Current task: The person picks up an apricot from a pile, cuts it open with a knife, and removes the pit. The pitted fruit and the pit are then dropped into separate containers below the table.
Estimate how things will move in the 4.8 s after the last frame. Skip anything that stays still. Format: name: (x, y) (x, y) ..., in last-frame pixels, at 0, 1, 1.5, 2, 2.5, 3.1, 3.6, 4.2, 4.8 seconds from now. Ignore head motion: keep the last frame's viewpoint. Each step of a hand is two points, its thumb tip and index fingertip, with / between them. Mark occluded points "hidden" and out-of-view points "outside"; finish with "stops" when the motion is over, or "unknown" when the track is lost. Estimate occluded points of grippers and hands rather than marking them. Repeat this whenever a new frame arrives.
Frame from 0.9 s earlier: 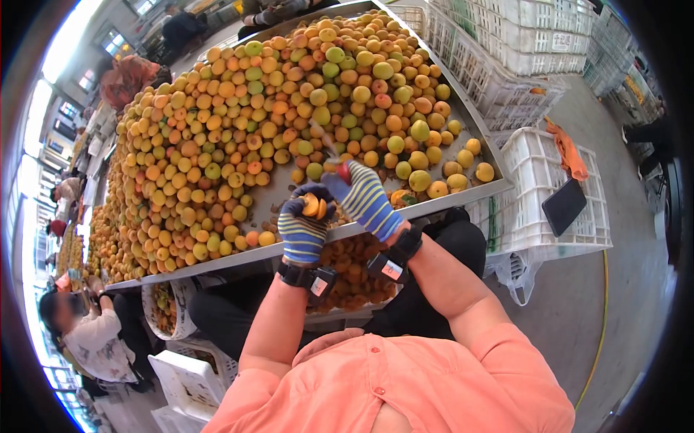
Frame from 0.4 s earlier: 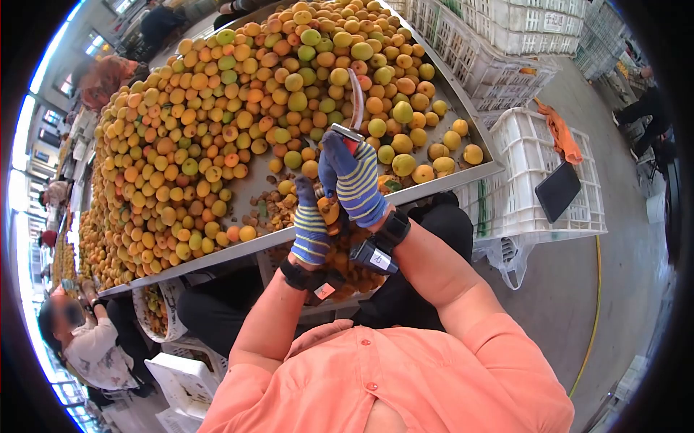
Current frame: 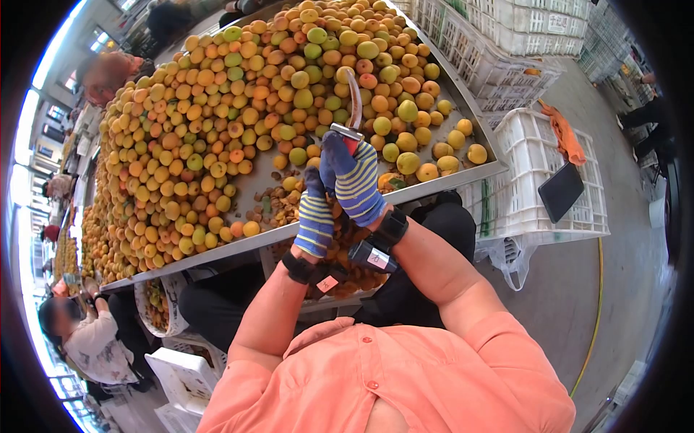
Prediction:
curved knife with red handle: (354, 121) (295, 186) (292, 198) (308, 142) (305, 147) (293, 164) (277, 184) (290, 182) (288, 178)
reddish-orange apricot: (237, 228) (237, 228) (237, 228) (237, 228) (235, 224) (232, 219) (271, 194) (284, 201) (284, 196)
left hand: (307, 168)/(338, 172) (266, 162)/(298, 173) (273, 169)/(303, 182) (321, 233)/(337, 244) (256, 223)/(258, 222) (234, 212)/(233, 207) (254, 187)/(273, 184) (270, 195)/(289, 189) (273, 187)/(281, 182)
right hand: (329, 131)/(325, 155) (300, 199)/(292, 175) (297, 207)/(296, 187) (306, 165)/(317, 163) (310, 167)/(322, 156) (301, 178)/(313, 166) (288, 198)/(292, 193) (299, 195)/(304, 189) (290, 192)/(296, 191)

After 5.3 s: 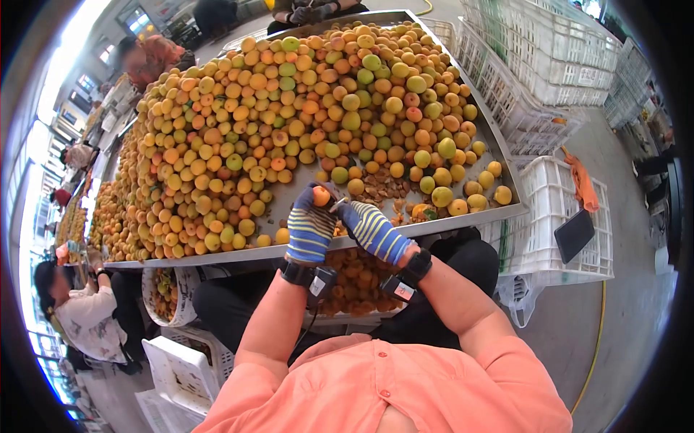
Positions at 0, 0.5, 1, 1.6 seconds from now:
reddish-orange apricot: (320, 196) (329, 197) (336, 190) (339, 199)
left hand: (308, 191)/(320, 184) (318, 188)/(323, 181) (328, 186)/(341, 179) (330, 184)/(341, 184)
right hand: (340, 210)/(344, 218) (343, 215)/(354, 217) (352, 210)/(362, 207) (347, 214)/(356, 212)

